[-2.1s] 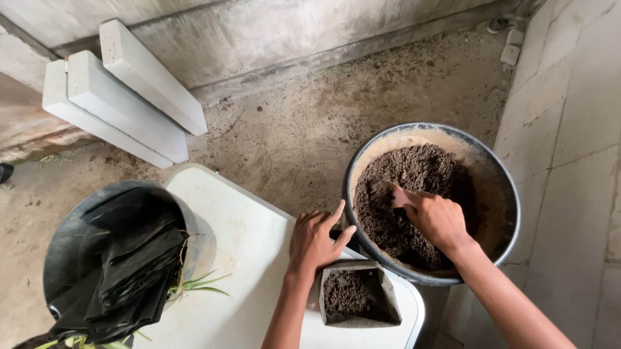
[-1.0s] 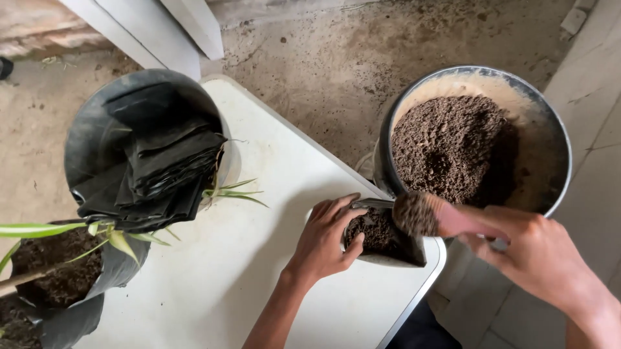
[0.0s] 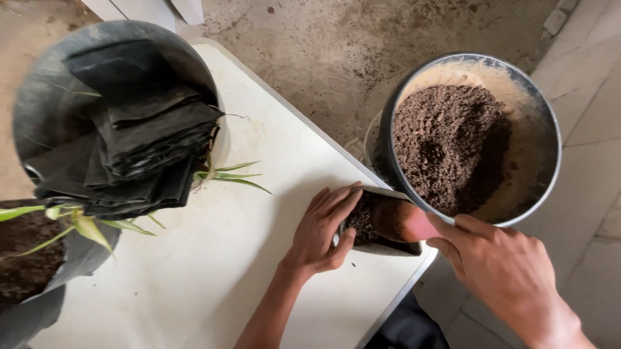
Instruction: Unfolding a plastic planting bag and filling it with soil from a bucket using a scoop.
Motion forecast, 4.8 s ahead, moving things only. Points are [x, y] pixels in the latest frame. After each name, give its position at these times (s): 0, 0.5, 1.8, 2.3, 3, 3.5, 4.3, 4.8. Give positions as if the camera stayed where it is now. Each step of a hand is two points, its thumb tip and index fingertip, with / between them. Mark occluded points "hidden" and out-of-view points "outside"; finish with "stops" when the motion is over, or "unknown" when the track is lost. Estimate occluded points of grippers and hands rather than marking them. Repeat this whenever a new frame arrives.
pink scoop: [412, 223] [394, 216] [465, 131] [428, 153] [443, 140] [458, 192] [404, 231] [391, 223]
open plastic planting bag: [379, 223] [379, 222] [386, 221] [392, 220] [388, 222] [380, 220] [375, 222] [375, 224]
left hand: [352, 227]/[361, 191] [352, 226]/[360, 190] [357, 257]/[361, 274] [368, 214]/[377, 190] [379, 243]/[369, 191] [369, 239]/[362, 189] [353, 232]/[356, 188] [351, 231]/[353, 187]
right hand: [432, 245]/[432, 219] [405, 233]/[404, 210] [477, 149]/[481, 132] [440, 165]/[440, 159] [464, 155]/[461, 148] [481, 210]/[479, 189] [433, 258]/[422, 236] [416, 251]/[398, 222]

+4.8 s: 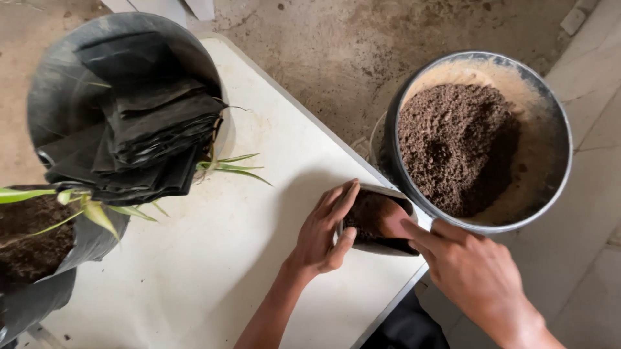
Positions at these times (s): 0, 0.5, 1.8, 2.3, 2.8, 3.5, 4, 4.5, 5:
pink scoop: [394, 221] [396, 236] [468, 132] [454, 113] [428, 140] [441, 141] [432, 135] [435, 134] [462, 136]
open plastic planting bag: [377, 221] [378, 225] [369, 207] stops
left hand: [353, 227]/[357, 184] [384, 200]/[395, 174] [368, 165]/[364, 145] [404, 135]/[399, 100] [405, 136]/[399, 101] [402, 136]/[401, 98] [400, 137]/[400, 101] [398, 142]/[402, 103] [376, 144]/[379, 125]
right hand: [418, 250]/[402, 221] [416, 260]/[406, 238] [481, 161]/[494, 119] [474, 134]/[465, 128] [442, 149]/[436, 145] [445, 146]/[455, 160] [444, 136]/[449, 155] [449, 145]/[454, 159] [484, 150]/[470, 132]

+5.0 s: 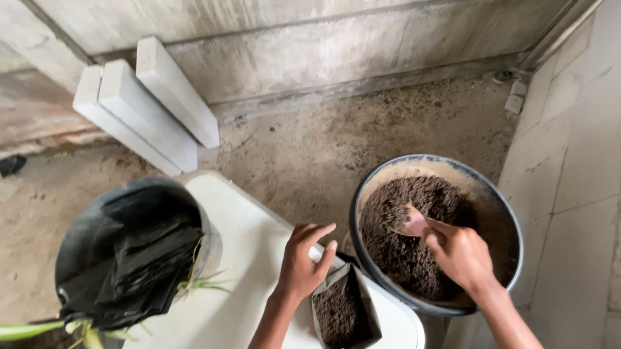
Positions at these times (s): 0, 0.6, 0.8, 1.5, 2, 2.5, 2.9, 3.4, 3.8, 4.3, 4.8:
pink scoop: [414, 222] [376, 328] [361, 326] [352, 311] [345, 303] [343, 294] [348, 312] [376, 258] [403, 221] [396, 219] [393, 228]
open plastic planting bag: [344, 309] [342, 309] [342, 310] [339, 305] [336, 300] [336, 296] [334, 296] [340, 296] [336, 297] [335, 294] [335, 291]
left hand: [333, 242]/[334, 226] [311, 289]/[313, 282] [305, 287]/[308, 285] [302, 285]/[306, 275] [300, 284]/[303, 274] [300, 282]/[302, 271] [299, 282]/[301, 271] [304, 281]/[307, 269] stops
right hand: [434, 233]/[422, 218] [394, 347]/[391, 327] [383, 335]/[380, 321] [375, 337]/[358, 307] [366, 328]/[351, 302] [363, 319]/[350, 294] [361, 335]/[351, 322] [396, 291]/[379, 264] [430, 241]/[414, 214] [408, 229]/[409, 241] [402, 233]/[409, 246]

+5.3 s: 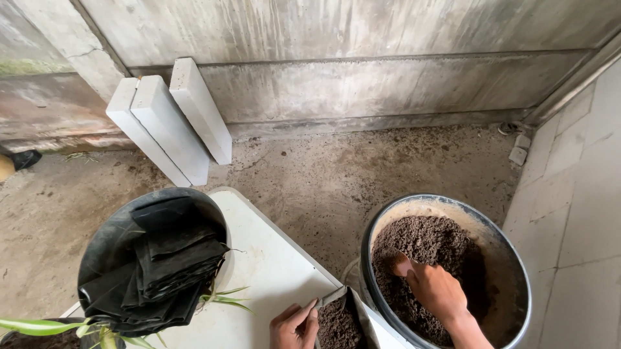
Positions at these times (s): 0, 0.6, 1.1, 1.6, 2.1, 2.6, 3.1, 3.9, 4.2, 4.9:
pink scoop: [403, 266] [401, 267] [399, 266] [409, 254] [405, 268] [405, 259] [412, 250] [404, 260] [402, 261] [422, 262]
right hand: [413, 271]/[416, 282] [409, 275]/[408, 265] [412, 268]/[408, 270] [421, 266]/[418, 249] [420, 275]/[412, 272] [416, 267]/[409, 253] [422, 256]/[420, 248] [414, 264]/[422, 278] [414, 267]/[410, 256] [442, 276]/[436, 259]

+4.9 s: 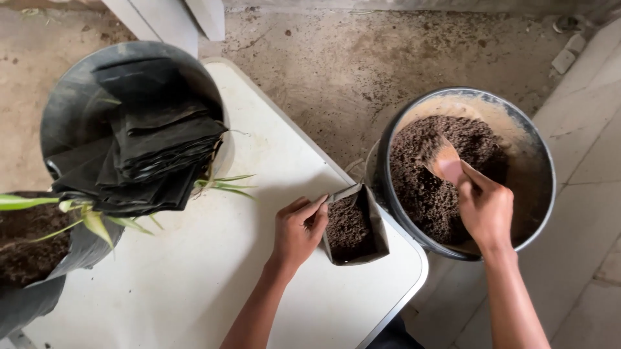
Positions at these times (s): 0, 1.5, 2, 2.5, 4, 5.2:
pink scoop: [447, 165] [362, 226] [367, 249] [365, 237] [365, 232] [471, 139]
open plastic planting bag: [354, 227] [352, 227] [350, 230] [355, 237] [354, 237] [358, 242]
left hand: [323, 205]/[328, 193] [321, 210]/[322, 213] [308, 229]/[305, 244] [326, 258]/[319, 274] [329, 201]/[318, 215] [394, 158]/[379, 148]
right hand: [468, 181]/[464, 162] [380, 252]/[370, 223] [387, 282]/[375, 246] [403, 270]/[376, 237] [400, 259]/[374, 232] [481, 174]/[481, 144]

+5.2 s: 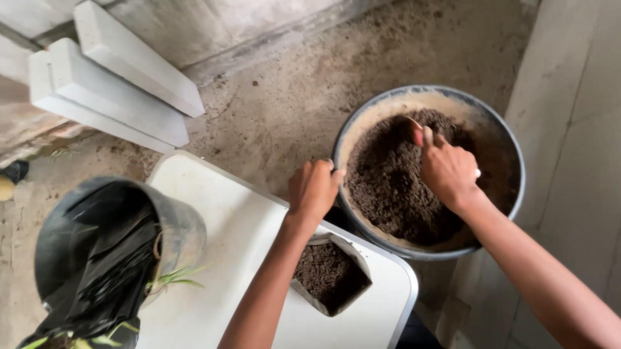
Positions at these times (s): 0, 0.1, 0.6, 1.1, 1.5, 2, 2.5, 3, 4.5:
pink scoop: [416, 133] [410, 138] [390, 165] [403, 141] [393, 165] [393, 154] [385, 155] [390, 145] [369, 285]
left hand: [345, 180]/[332, 174] [343, 179]/[331, 174] [339, 179]/[327, 170] [341, 179]/[330, 177] [342, 180]/[329, 181] [341, 180]/[329, 185] [341, 179]/[330, 184] [341, 180]/[331, 185] [312, 240]/[300, 251]
right hand: [438, 163]/[430, 132] [430, 167]/[419, 138] [410, 173]/[406, 172] [416, 159]/[412, 149] [411, 179]/[403, 174] [411, 166]/[401, 154] [409, 169]/[393, 152] [413, 161]/[403, 144] [390, 301]/[369, 275]

